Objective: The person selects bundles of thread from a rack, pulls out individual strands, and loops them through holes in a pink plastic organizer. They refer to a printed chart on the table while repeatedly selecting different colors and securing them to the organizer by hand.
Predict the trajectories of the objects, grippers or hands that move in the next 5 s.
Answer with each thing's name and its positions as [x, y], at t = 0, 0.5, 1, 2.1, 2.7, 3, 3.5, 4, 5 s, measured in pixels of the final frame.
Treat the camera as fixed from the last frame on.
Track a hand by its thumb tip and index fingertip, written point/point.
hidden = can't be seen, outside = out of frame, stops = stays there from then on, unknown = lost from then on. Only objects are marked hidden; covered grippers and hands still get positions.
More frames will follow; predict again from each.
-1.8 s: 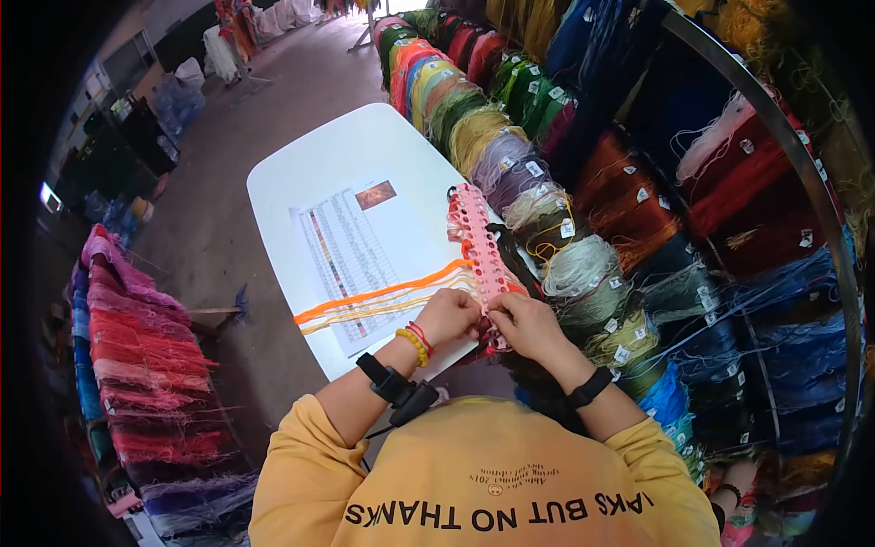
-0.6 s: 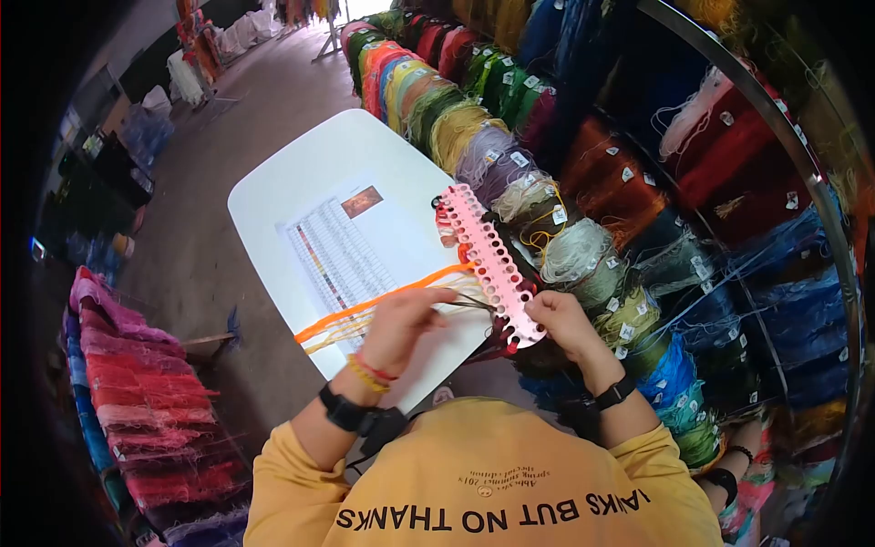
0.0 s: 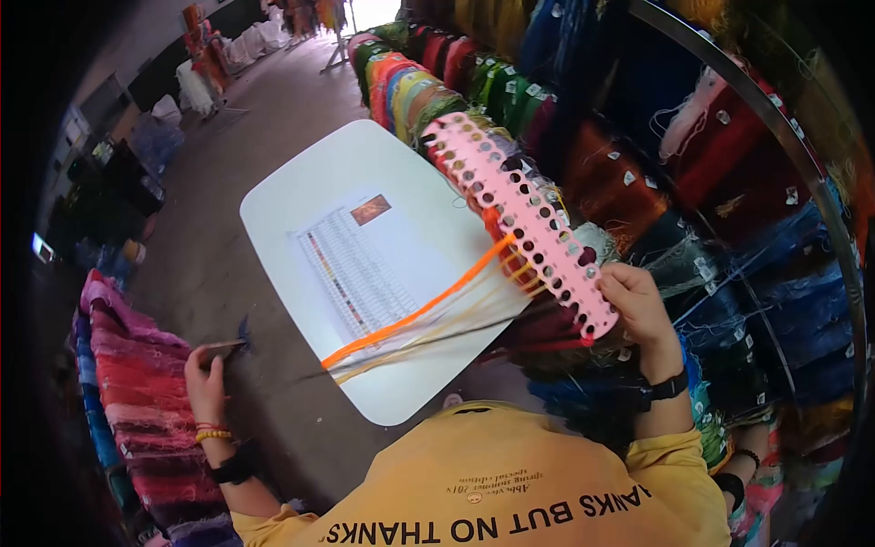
pink plastic thread organizer: [522, 223] [513, 349] [497, 294] [505, 190] [424, 279] stops
left hand: [214, 360]/[203, 347] [432, 389]/[432, 342] [461, 355]/[466, 344] [361, 357]/[351, 335] [358, 353]/[348, 331] [359, 348]/[350, 328] [364, 345]/[354, 325] stops
right hand: [602, 279]/[593, 287] [597, 267]/[600, 273] [517, 300]/[513, 303] [520, 179]/[513, 164] [444, 269]/[444, 252] [460, 277]/[461, 260] [492, 263]/[492, 252] [456, 305]/[448, 278] [452, 311]/[445, 283]

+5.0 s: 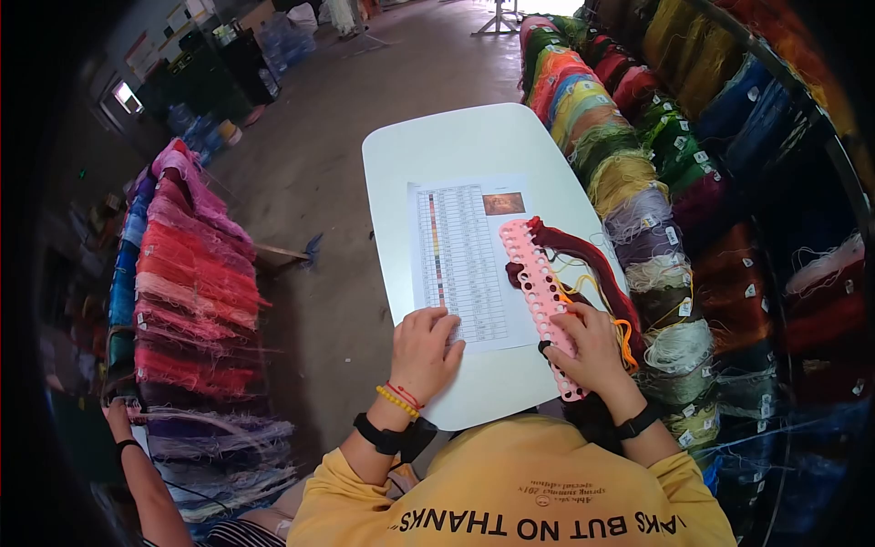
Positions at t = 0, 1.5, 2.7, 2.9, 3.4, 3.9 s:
pink plastic thread organizer: [543, 304] [545, 305] [601, 304] [599, 321] [579, 339] [559, 344]
left hand: [457, 346]/[455, 323] [457, 345]/[453, 324] [456, 346]/[453, 324] [456, 346]/[452, 324] [455, 347]/[452, 324] [472, 371]/[483, 350]
right hand: [553, 352]/[559, 321] [543, 324]/[562, 280] [623, 295]/[617, 288] [638, 301]/[630, 286] [625, 322]/[616, 311] [610, 335]/[601, 337]

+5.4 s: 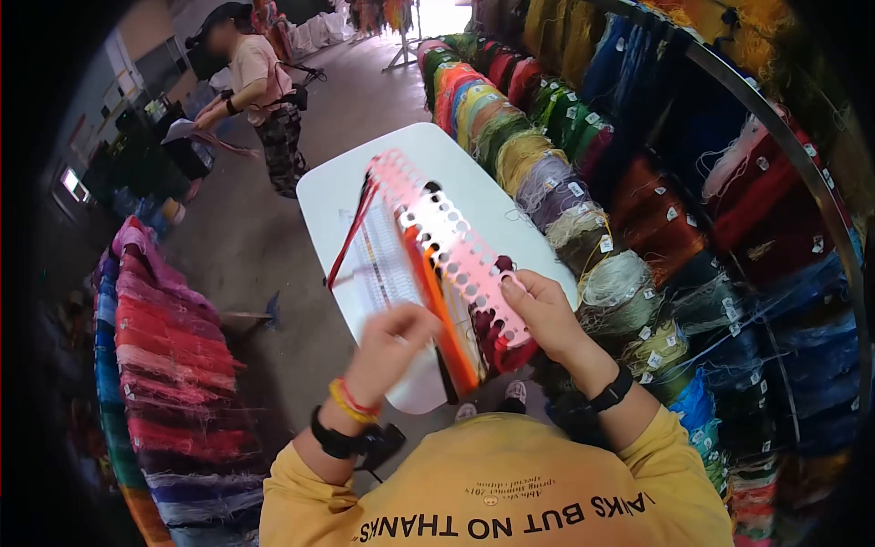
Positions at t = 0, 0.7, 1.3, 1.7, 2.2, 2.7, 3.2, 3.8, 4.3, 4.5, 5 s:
pink plastic thread organizer: [448, 246] [400, 247] [412, 234] [412, 225] [386, 238] [407, 226] [413, 226] [404, 231] [488, 182] [509, 181] [405, 258]
bright red thread strand: [511, 356] [460, 340] [449, 332] [432, 333] [433, 338] [428, 330] [429, 329] [437, 334] [364, 315] [359, 313] [284, 385]
left hand: [427, 323]/[427, 320] [457, 343]/[456, 350] [439, 335]/[439, 338] [421, 335]/[425, 339] [422, 336]/[427, 341] [409, 332]/[416, 338] [412, 329]/[415, 336] [424, 332]/[429, 340] [234, 349]/[241, 367] [169, 389]/[176, 407] [344, 350]/[356, 349]
right hand: [503, 284]/[499, 301] [465, 285]/[451, 294] [469, 273]/[456, 283] [463, 273]/[458, 286] [453, 278]/[445, 292] [460, 270]/[455, 285] [461, 275]/[458, 290] [460, 270]/[456, 285] [530, 223]/[519, 234] [541, 217]/[527, 226] [424, 290]/[425, 285]

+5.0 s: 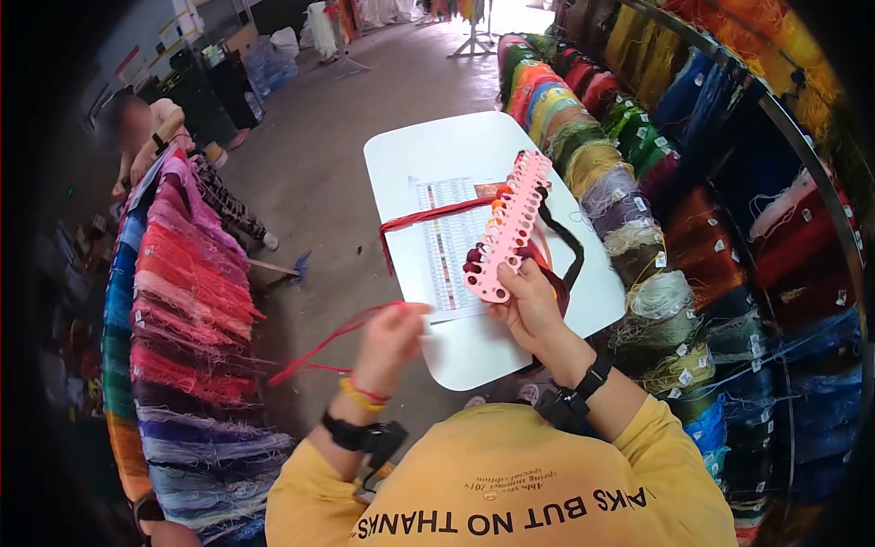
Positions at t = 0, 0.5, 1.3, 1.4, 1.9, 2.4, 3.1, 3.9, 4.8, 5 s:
pink plastic thread organizer: [510, 226] [476, 280] [470, 298] [470, 298] [470, 298] [449, 277] [448, 256] [454, 276] [485, 269] [476, 267]
bright red thread strand: [335, 335] [388, 319] [418, 275] [450, 248] [625, 163] [539, 230] [537, 232] [541, 252] [438, 276] [398, 307]
left hand: [410, 309]/[421, 311] [388, 279]/[408, 277] [388, 274]/[407, 253] [359, 273]/[377, 262] [355, 299]/[365, 293] [438, 284]/[442, 284] [448, 275]/[454, 270] [420, 294]/[418, 291] [357, 308]/[377, 321] [313, 334]/[317, 360]
right hand: [501, 265]/[500, 261] [533, 271]/[541, 252] [446, 288]/[444, 289] [504, 238]/[495, 242] [771, 43]/[763, 41] [458, 266]/[457, 265] [455, 276]/[461, 266] [471, 282]/[471, 270] [477, 289]/[486, 241] [477, 290]/[483, 240]

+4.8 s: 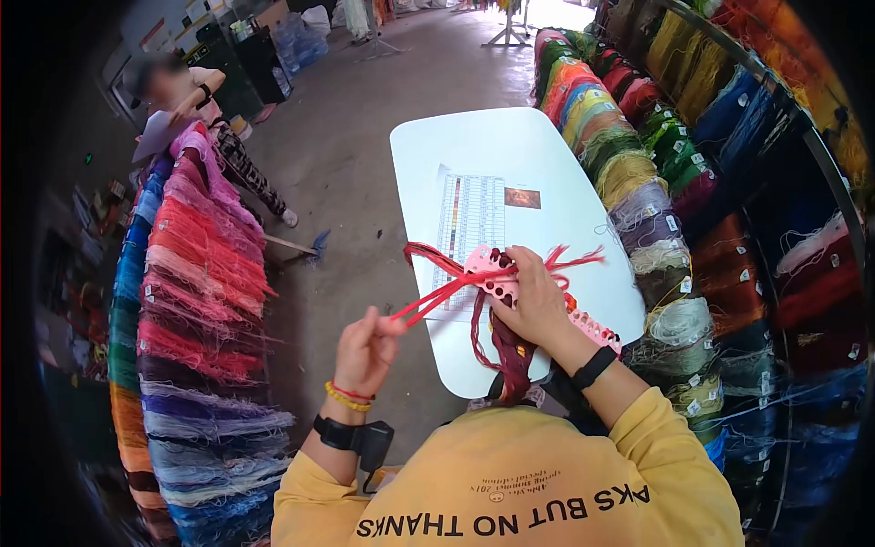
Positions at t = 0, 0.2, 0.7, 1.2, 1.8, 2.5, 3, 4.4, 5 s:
pink plastic thread organizer: [509, 284] [499, 281] [498, 283] [563, 300] [442, 243] [534, 241] [544, 240] [578, 233] [585, 244]
bright red thread strand: [458, 284] [414, 311] [383, 315] [605, 334] stops
dark red thread strand: hidden hidden hidden hidden hidden [510, 342] [512, 335] [338, 293] [492, 275]
left hand: [371, 309]/[390, 324] [324, 329]/[326, 356] [280, 325]/[289, 348] [354, 316]/[358, 305] [411, 366]/[415, 329] [511, 345]/[504, 345] [509, 332]/[510, 334] [155, 263]/[158, 262] [472, 263]/[521, 259]
right hand: [497, 298]/[512, 251] [497, 300]/[509, 250] [490, 298]/[502, 244] [495, 330]/[477, 280] [445, 320]/[438, 301] [549, 288]/[539, 280] [554, 283]/[543, 274] [584, 259]/[580, 261] [505, 299]/[513, 279]

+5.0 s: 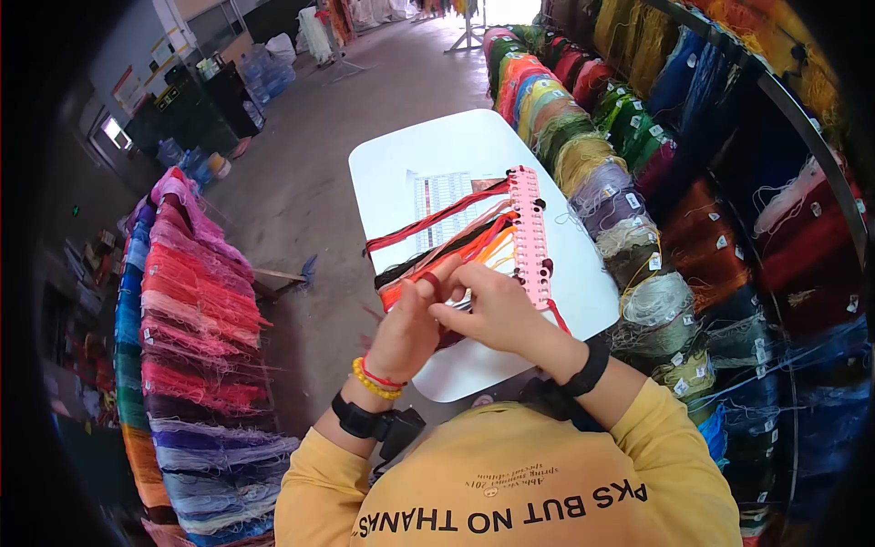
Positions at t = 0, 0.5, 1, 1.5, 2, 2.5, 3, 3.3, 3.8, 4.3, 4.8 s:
dark red thread strand: [429, 282] [683, 294] [630, 278] [635, 275] [633, 277] [632, 284] [627, 286] [623, 286] [619, 282] [620, 284] [440, 318]
left hand: [402, 273]/[459, 262] [474, 305]/[487, 306] [521, 299]/[523, 304] [531, 297]/[532, 293] [532, 301]/[540, 298] [529, 300]/[526, 304] [497, 311]/[494, 307] [500, 290]/[509, 293] [508, 299]/[519, 314] [445, 288]/[470, 296] [347, 297]/[344, 325]
right hand: [447, 302]/[454, 282] [857, 243]/[852, 228] [542, 296]/[542, 295] [541, 299]/[543, 295] [536, 308]/[544, 299] [540, 307]/[545, 295] [544, 311]/[546, 300] [546, 312]/[550, 299] [554, 291]/[557, 292] [549, 281]/[550, 294] [543, 287]/[551, 302]

